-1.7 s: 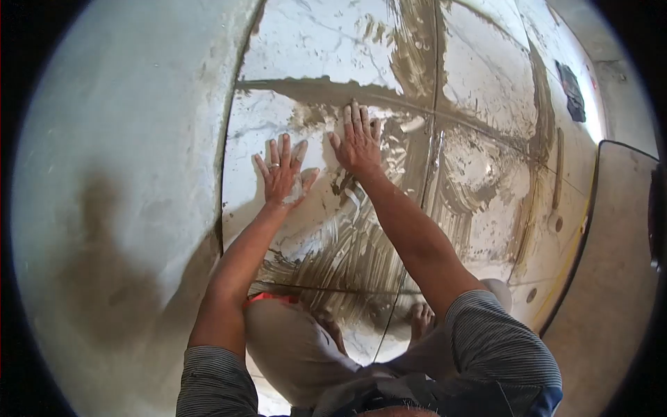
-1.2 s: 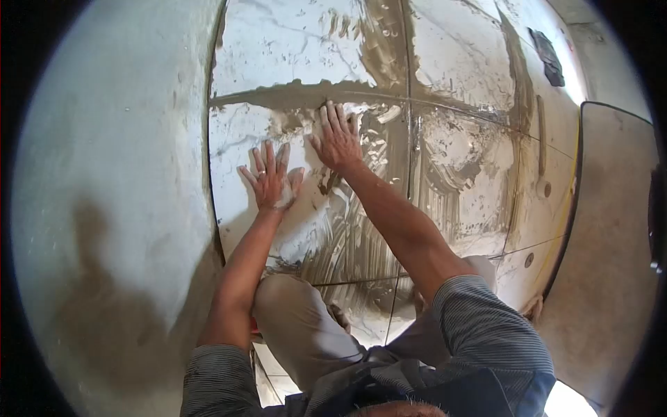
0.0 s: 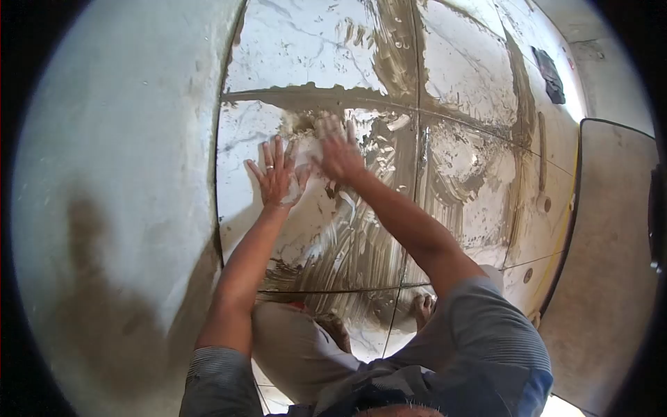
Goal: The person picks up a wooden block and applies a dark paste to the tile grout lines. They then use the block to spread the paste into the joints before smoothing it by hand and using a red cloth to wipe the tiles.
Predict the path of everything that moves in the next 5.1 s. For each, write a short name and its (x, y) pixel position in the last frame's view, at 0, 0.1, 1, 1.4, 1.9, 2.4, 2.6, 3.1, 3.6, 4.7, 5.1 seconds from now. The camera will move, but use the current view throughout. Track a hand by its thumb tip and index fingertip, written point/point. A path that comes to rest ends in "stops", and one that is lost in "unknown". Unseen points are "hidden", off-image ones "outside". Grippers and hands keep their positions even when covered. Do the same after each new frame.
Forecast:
right hand: (312, 148)/(326, 116) (309, 146)/(323, 114) (310, 151)/(305, 115) (311, 139)/(302, 105) (314, 168)/(299, 127) (314, 145)/(303, 111) (316, 148)/(304, 114) (311, 165)/(293, 129) (315, 144)/(306, 108) (325, 142)/(314, 107) (323, 154)/(310, 117)

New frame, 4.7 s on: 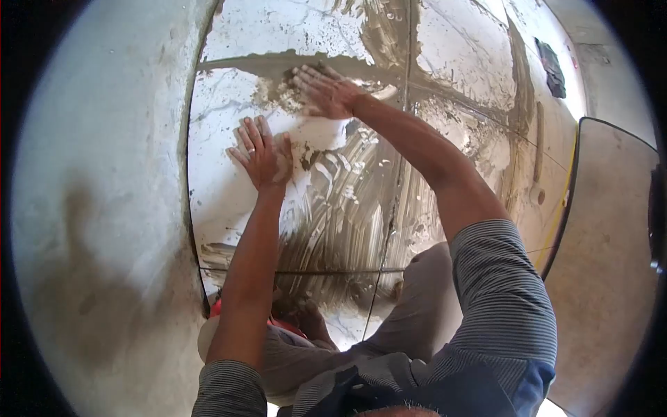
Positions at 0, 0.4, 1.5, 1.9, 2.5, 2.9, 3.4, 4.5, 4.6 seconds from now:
right hand: (303, 111)/(294, 74) (298, 122)/(286, 83) (316, 117)/(304, 88) (371, 153)/(364, 128) (389, 259)/(382, 247) (380, 257)/(370, 247) (387, 264)/(381, 254) (441, 229)/(443, 219) (436, 235)/(437, 225)

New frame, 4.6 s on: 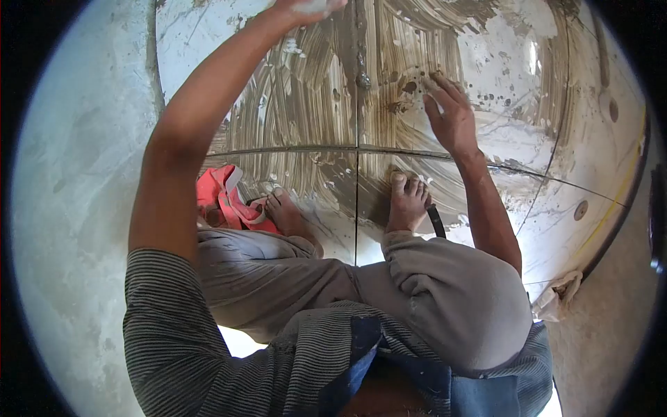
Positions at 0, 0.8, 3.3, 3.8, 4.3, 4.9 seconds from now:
left hand: (342, 3)/outside (342, 112)/(361, 76) (233, 303)/(247, 248) unknown
right hand: (429, 93)/(428, 77) (424, 75)/(420, 54) outside unknown

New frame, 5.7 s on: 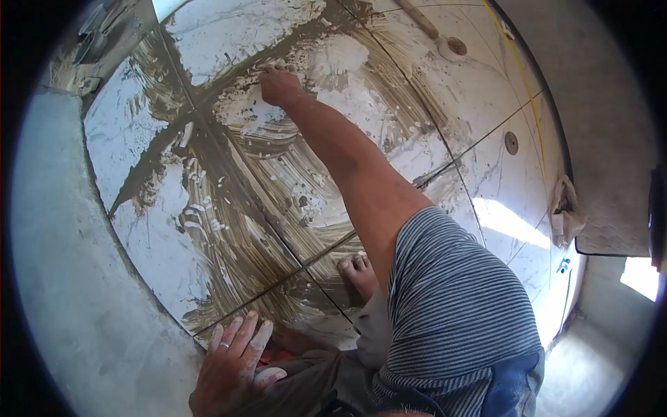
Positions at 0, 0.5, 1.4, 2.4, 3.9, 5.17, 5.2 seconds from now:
left hand: (290, 377)/(261, 323) (287, 378)/(264, 329) (283, 385)/(259, 334) (297, 399)/(269, 342) (290, 396)/(266, 351) (284, 390)/(257, 342) (284, 389)/(257, 341)
right hand: (263, 82)/(261, 77) (239, 120)/(235, 113) (225, 147)/(222, 143) (275, 203)/(270, 197) (302, 248)/(292, 248) (214, 136)/(212, 130) (214, 136)/(212, 130)

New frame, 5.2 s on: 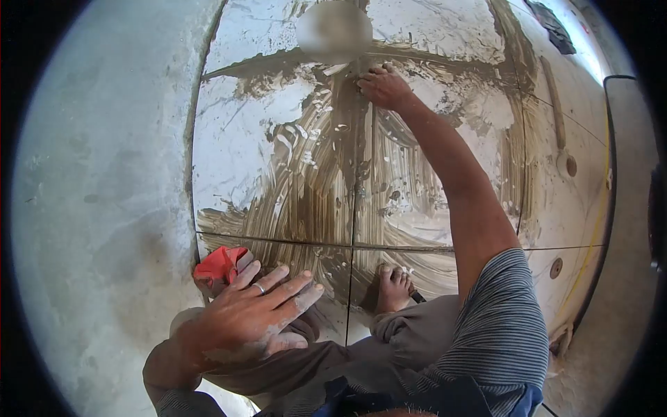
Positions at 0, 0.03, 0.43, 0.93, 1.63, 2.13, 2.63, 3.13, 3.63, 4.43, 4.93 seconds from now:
left hand: (302, 346)/(314, 286) (302, 344)/(314, 285) (287, 351)/(299, 290) (198, 141)/(195, 134) (205, 155)/(193, 150) (204, 149)/(191, 147) (198, 148)/(192, 156) (202, 154)/(194, 153) (203, 154)/(192, 154) (200, 155)/(193, 158) (201, 157)/(196, 163)
right hand: (364, 88)/(363, 82) (363, 88)/(364, 83) (365, 89)/(362, 86) (445, 102)/(443, 87) (441, 116)/(440, 102) (433, 111)/(431, 99) (400, 93)/(399, 78) (318, 99)/(322, 79) (322, 100)/(323, 90) (340, 145)/(334, 122) (251, 179)/(241, 145)

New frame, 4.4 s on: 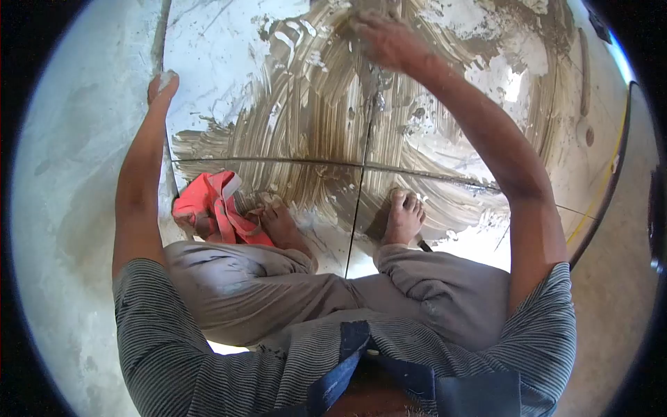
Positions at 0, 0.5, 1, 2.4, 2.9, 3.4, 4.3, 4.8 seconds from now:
left hand: (172, 71)/(164, 77) (174, 73)/(168, 81) (173, 73)/(166, 79) outside outside outside outside outside
right hand: (359, 46)/(353, 20) (241, 85)/(228, 43) (275, 29)/outside outside outside outside outside outside

